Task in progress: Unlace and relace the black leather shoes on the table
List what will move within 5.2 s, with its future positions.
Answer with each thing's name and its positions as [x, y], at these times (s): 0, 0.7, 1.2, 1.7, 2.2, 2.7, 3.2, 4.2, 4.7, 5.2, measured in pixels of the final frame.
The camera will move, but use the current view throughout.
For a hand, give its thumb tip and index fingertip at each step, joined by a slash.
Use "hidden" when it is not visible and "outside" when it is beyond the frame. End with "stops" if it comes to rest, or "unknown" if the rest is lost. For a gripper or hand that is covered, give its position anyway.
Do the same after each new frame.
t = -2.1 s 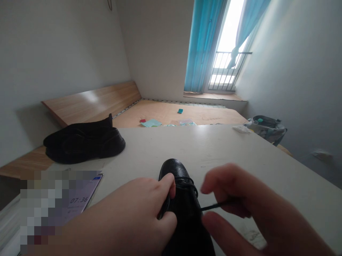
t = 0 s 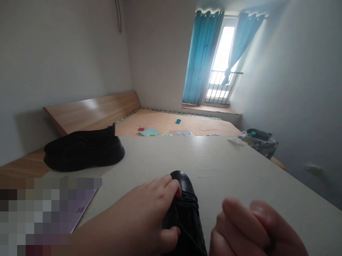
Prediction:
black shoelace: hidden [186, 169] [177, 158] [180, 162] [174, 167] [174, 175] [173, 176] [178, 186] [181, 203] [184, 202]
left hand: [176, 232]/[182, 203] [182, 200]/[178, 189] [195, 187]/[187, 190] [189, 186]/[188, 203] [174, 155]/[175, 167] [182, 166]/[190, 169] [175, 164]/[171, 179] [167, 174]/[169, 176] [153, 198]/[164, 184] [168, 202]/[167, 216]

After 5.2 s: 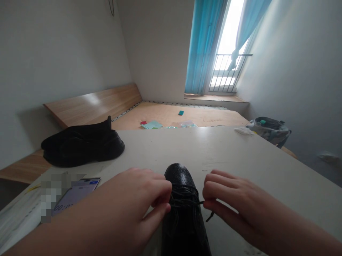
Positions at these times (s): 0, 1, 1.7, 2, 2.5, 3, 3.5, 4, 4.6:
black shoelace: [185, 202] [193, 198] [191, 200] [191, 199] [186, 195] [184, 196] [194, 206] [193, 206] [184, 195]
left hand: [166, 203]/[165, 218] [188, 199]/[185, 204] [190, 196]/[184, 196] [190, 198]/[190, 195] [189, 198]/[184, 198] [190, 199]/[193, 199] [185, 208]/[192, 214] [187, 206]/[188, 211] [179, 224]/[186, 225]
right hand: [203, 198]/[209, 213] [194, 204]/[191, 202] [193, 206]/[191, 213] [192, 203]/[189, 210] [187, 201]/[190, 205] [194, 209]/[190, 217] [188, 204]/[185, 211] [188, 203]/[186, 205] [187, 203]/[189, 213]

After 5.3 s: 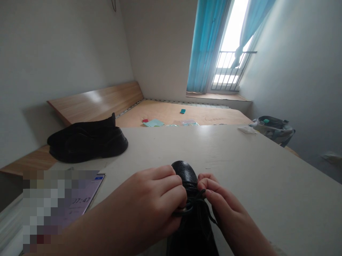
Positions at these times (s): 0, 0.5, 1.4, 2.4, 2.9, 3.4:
black shoelace: [192, 201] [192, 198] [193, 194] [193, 197] [195, 194] [196, 195]
left hand: [185, 200]/[180, 210] [179, 205]/[185, 211] [199, 193]/[186, 210] [189, 212]/[190, 204] [191, 201]/[187, 209] [191, 201]/[190, 208]
right hand: [204, 186]/[201, 198] [195, 188]/[186, 186] [201, 191]/[215, 204] unknown

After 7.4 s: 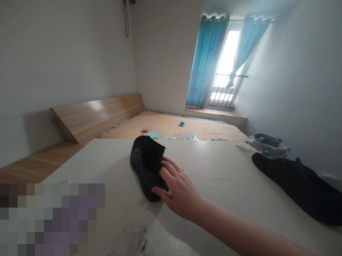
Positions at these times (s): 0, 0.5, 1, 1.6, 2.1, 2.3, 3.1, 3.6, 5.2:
black leather shoe: [144, 174] [215, 247] outside hidden hidden hidden [216, 251] outside [208, 240]
black shoelace: hidden [228, 234] [212, 239] [204, 200] [221, 194] [224, 182] [258, 234] [231, 202] [239, 206]
black insole: [151, 151] [236, 226] [221, 231] [221, 231] [221, 231] [221, 231] [221, 231] [221, 231] [210, 207]

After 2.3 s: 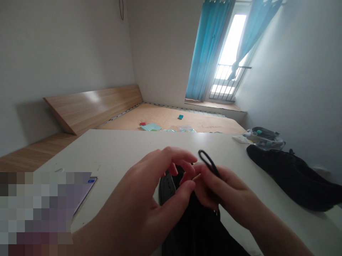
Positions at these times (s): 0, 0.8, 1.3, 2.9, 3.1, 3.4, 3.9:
black leather shoe: [179, 224] [179, 225] [190, 234] [183, 217] [192, 208] [191, 215] [193, 214]
black shoelace: [209, 167] [240, 215] [218, 188] [225, 191] stops
black insole: [203, 226] [203, 226] [203, 226] [198, 192] [252, 178] [207, 183] [204, 172]
left hand: [182, 178]/[193, 167] [181, 185]/[194, 176] [186, 188]/[202, 171] [179, 218]/[180, 196] [179, 217]/[181, 196] [177, 187]/[187, 185] [176, 184]/[183, 195]
right hand: [197, 167]/[191, 191] [261, 252]/[254, 255] [206, 194]/[218, 196] [191, 162]/[201, 169] [216, 145]/[213, 153] [189, 171]/[195, 168] [195, 178]/[204, 177]

